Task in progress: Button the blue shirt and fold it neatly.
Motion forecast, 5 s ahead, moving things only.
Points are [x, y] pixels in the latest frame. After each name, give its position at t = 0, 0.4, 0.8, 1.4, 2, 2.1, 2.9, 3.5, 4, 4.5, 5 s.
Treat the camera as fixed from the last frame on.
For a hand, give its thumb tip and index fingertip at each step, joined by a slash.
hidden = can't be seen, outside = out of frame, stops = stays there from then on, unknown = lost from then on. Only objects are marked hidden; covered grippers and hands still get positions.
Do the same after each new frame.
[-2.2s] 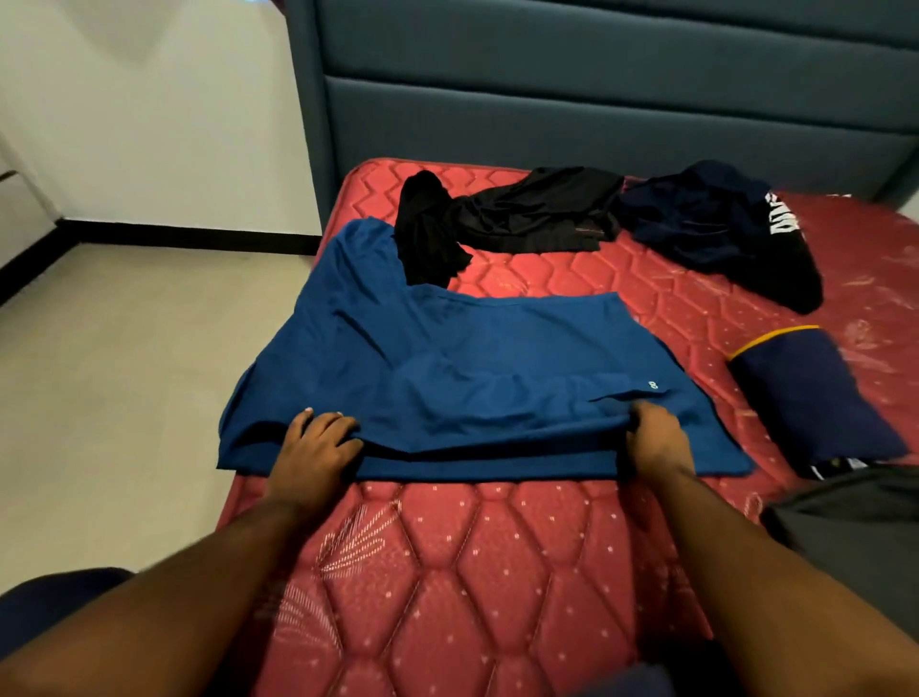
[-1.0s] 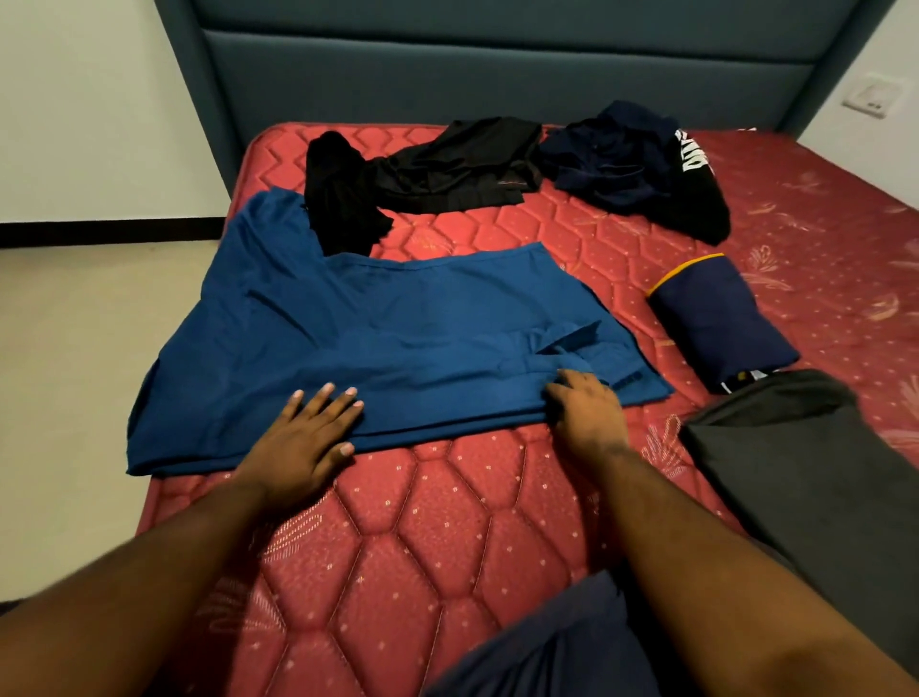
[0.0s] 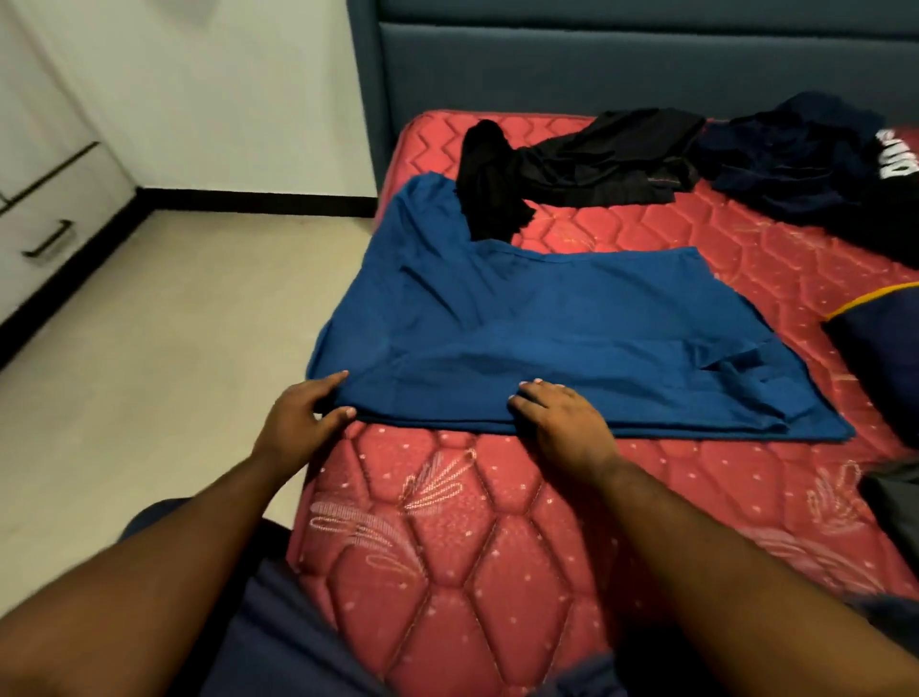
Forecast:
blue long-sleeved shirt: [538, 333] [520, 336] [507, 333] [505, 332] [503, 331] [501, 331] [503, 333] [496, 332] [499, 332] [502, 332] [522, 335]
left hand: [358, 408]/[344, 374] [330, 413]/[327, 387] [349, 415]/[331, 373] [315, 416]/[315, 400] [289, 419]/[282, 414] [289, 411]/[287, 410] [314, 424]/[317, 406] [284, 418]/[284, 411] [310, 410]/[309, 414] [335, 404]/[309, 386] [429, 393]/[435, 354]
right hand: [528, 434]/[516, 408] [450, 421]/[435, 391] [392, 399]/[381, 370] [361, 420]/[359, 385] [365, 424]/[353, 395] [367, 425]/[354, 397] [364, 435]/[345, 408] [363, 434]/[352, 400] [363, 421]/[363, 396] [363, 439]/[371, 386] [571, 427]/[593, 378]

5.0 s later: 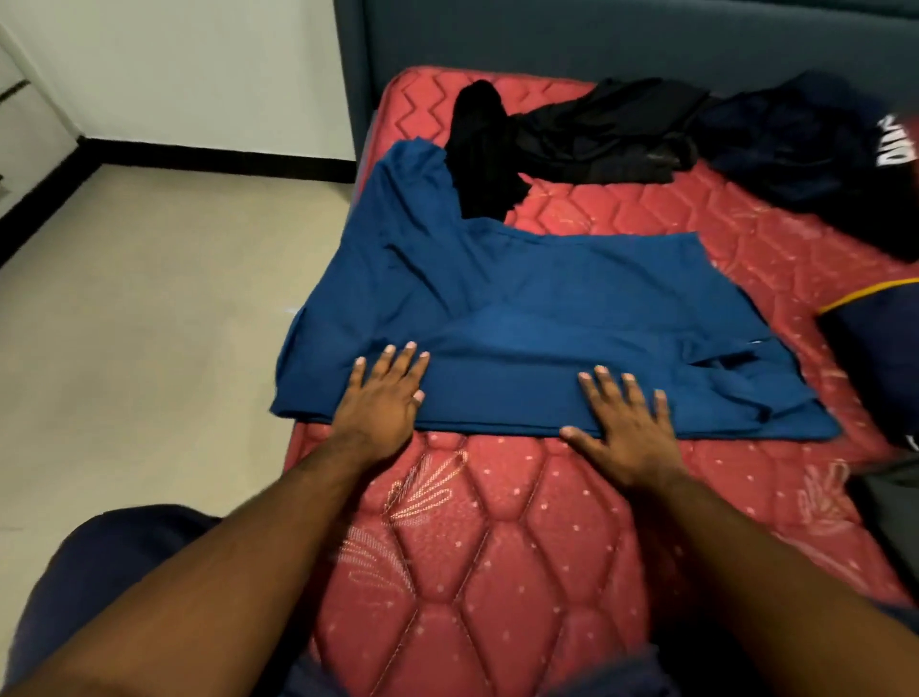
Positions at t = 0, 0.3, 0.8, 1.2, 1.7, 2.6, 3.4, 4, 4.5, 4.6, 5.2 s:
blue long-sleeved shirt: [517, 328] [525, 324] [535, 317] [535, 317] [531, 320] [526, 320] [535, 332] [538, 327] [536, 388] [534, 399] [532, 375]
left hand: [415, 389]/[422, 346] [554, 424]/[551, 373] [588, 388]/[583, 344] [586, 380]/[579, 334] [582, 396]/[562, 342] [658, 380]/[653, 336] [575, 445]/[577, 401] [409, 425]/[455, 356] [387, 518]/[445, 438] [390, 549]/[443, 455] [326, 320]/[311, 339]
right hand: [567, 427]/[589, 373] [692, 419]/[694, 382] [611, 370]/[620, 337] [616, 378]/[627, 338] [671, 385]/[705, 349] [773, 380]/[749, 352] [682, 418]/[676, 375] [682, 427]/[653, 377] [719, 487]/[666, 445] [716, 508]/[672, 458] [427, 360]/[419, 330]

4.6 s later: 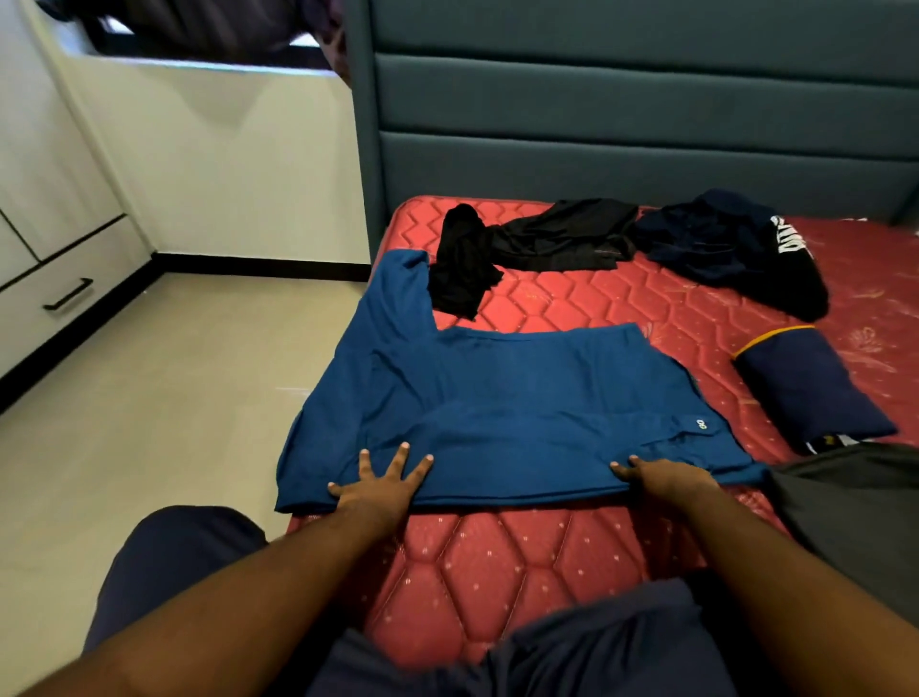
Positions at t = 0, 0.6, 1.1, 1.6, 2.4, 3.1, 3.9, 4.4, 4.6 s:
blue long-sleeved shirt: [498, 411] [500, 400] [483, 416] [500, 413] [498, 413] [496, 437] [518, 426] [508, 435] [489, 417]
left hand: [386, 530]/[430, 455] [345, 363]/[332, 378] [412, 370]/[411, 349] [543, 373]/[536, 347] [461, 340]/[440, 333] [471, 404]/[453, 402] [379, 332]/[378, 340] [378, 373]/[357, 374] [398, 346]/[388, 349]
right hand: [644, 493]/[612, 461] [419, 389]/[415, 370] [433, 388]/[434, 358] [598, 378]/[602, 356] [615, 335]/[620, 337] [670, 395]/[666, 396] [415, 381]/[425, 391] [415, 388]/[425, 399] [427, 346]/[436, 346]

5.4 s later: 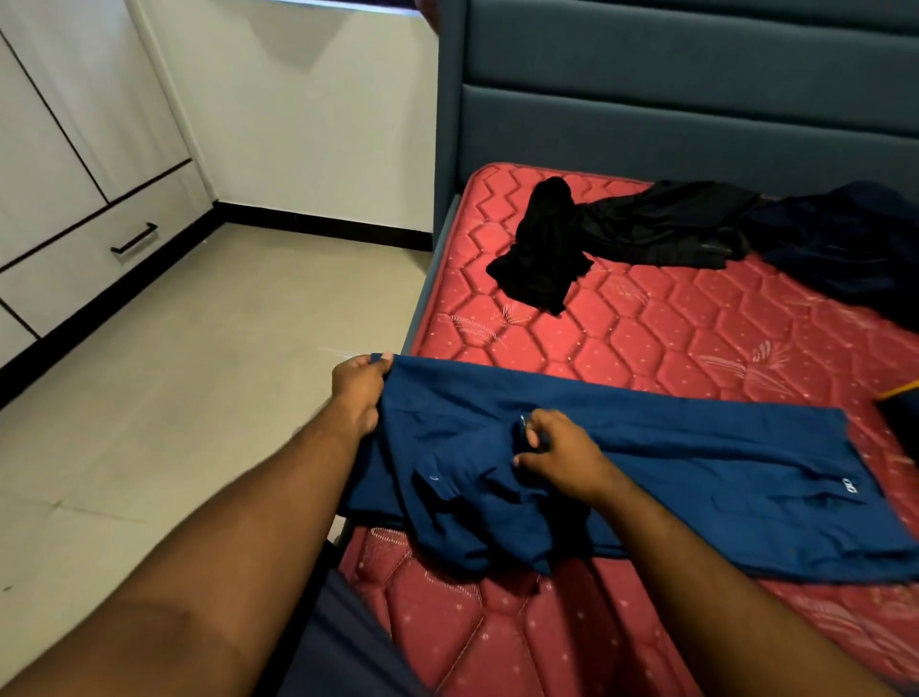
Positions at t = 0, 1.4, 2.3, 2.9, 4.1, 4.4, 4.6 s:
blue long-sleeved shirt: [617, 467] [584, 481] [596, 465] [589, 469] [611, 467] [616, 477] [601, 482]
left hand: [395, 360]/[394, 363] [674, 467]/[648, 458] [757, 492]/[755, 455] [702, 436]/[696, 406] [413, 394]/[403, 361] [449, 469]/[451, 434] [449, 474]/[447, 435]
right hand: [517, 463]/[534, 448] [843, 455]/[838, 451] [804, 400]/[821, 405] [772, 425]/[783, 411] [642, 453]/[672, 425] [491, 547]/[487, 493] [677, 455]/[677, 441]

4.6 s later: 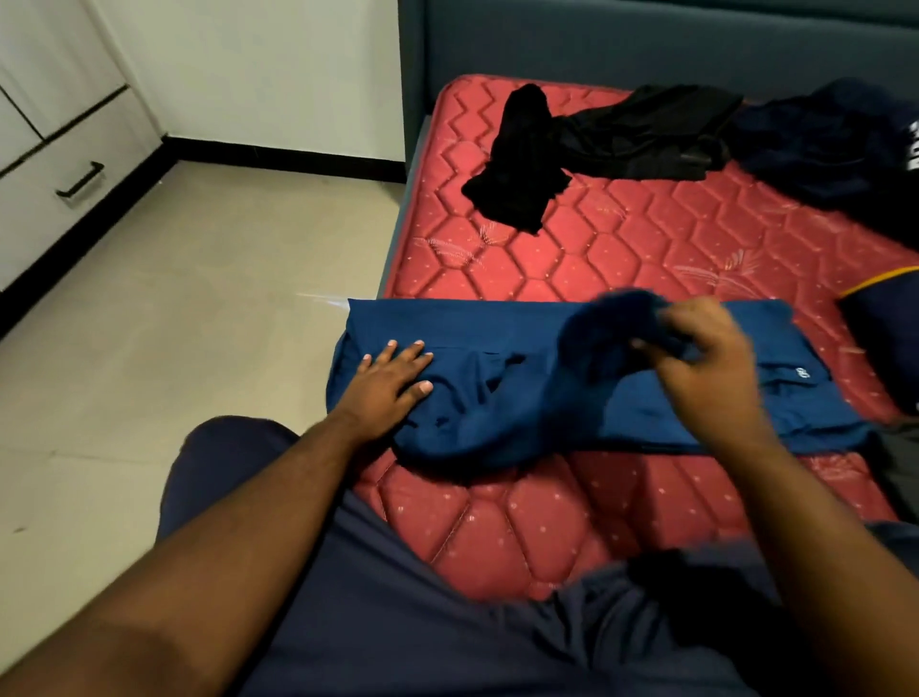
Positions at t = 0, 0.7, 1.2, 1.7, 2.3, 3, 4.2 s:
left hand: [432, 383]/[429, 351] [454, 422]/[435, 407] [427, 414]/[439, 370] [387, 407]/[414, 376] [398, 396]/[406, 378] [399, 378]/[406, 357] [459, 286]/[446, 304]
right hand: [642, 341]/[642, 328] [617, 459]/[611, 433] [724, 444]/[707, 437] [702, 422]/[713, 418] [661, 492]/[645, 474] [672, 494]/[660, 481] [802, 294]/[795, 285]

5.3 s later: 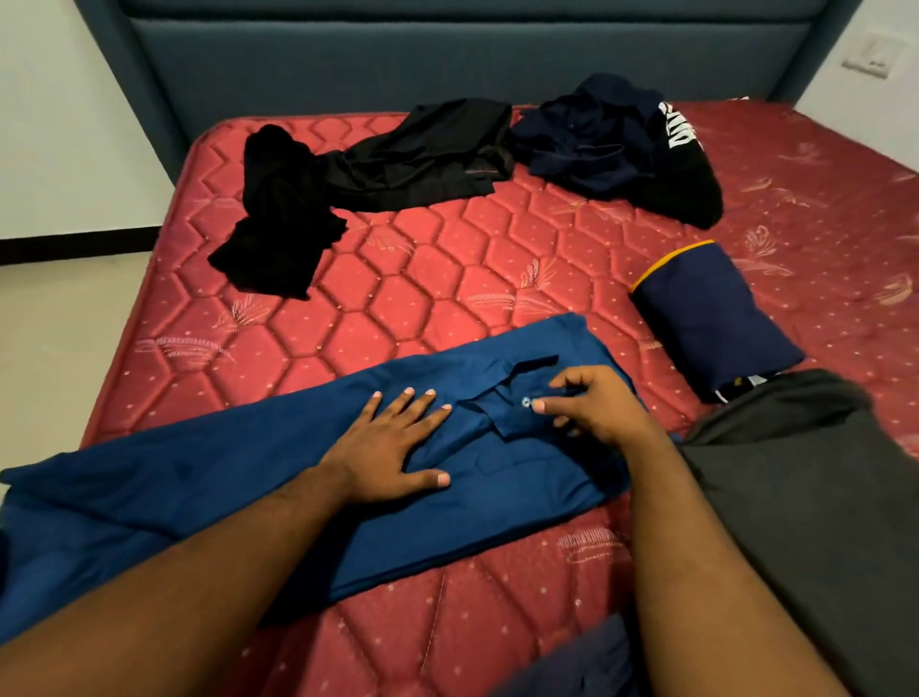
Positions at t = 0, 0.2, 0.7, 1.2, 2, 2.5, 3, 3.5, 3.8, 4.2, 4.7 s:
blue long-sleeved shirt: [352, 481] [361, 469] [361, 463] [366, 460] [375, 472] [351, 479] [333, 478] [324, 484] [347, 479] [361, 480] [366, 477]
left hand: [447, 479]/[449, 404] [449, 491]/[460, 423] [488, 449]/[486, 438] [492, 445]/[492, 389] [137, 470]/[111, 454] [101, 452]/[77, 461] [30, 417]/[22, 449] [55, 451]/[55, 421] [203, 482]/[221, 433] [289, 455]/[225, 417] [219, 439]/[118, 428]
right hand: [534, 409]/[550, 391] [562, 362]/[579, 367] [525, 350]/[555, 370] [574, 338]/[581, 341] [403, 374]/[393, 369] [218, 569]/[247, 536] [235, 533]/[240, 535] [209, 514]/[231, 498] [276, 480]/[284, 443] [391, 422]/[411, 372] [418, 395]/[444, 349]

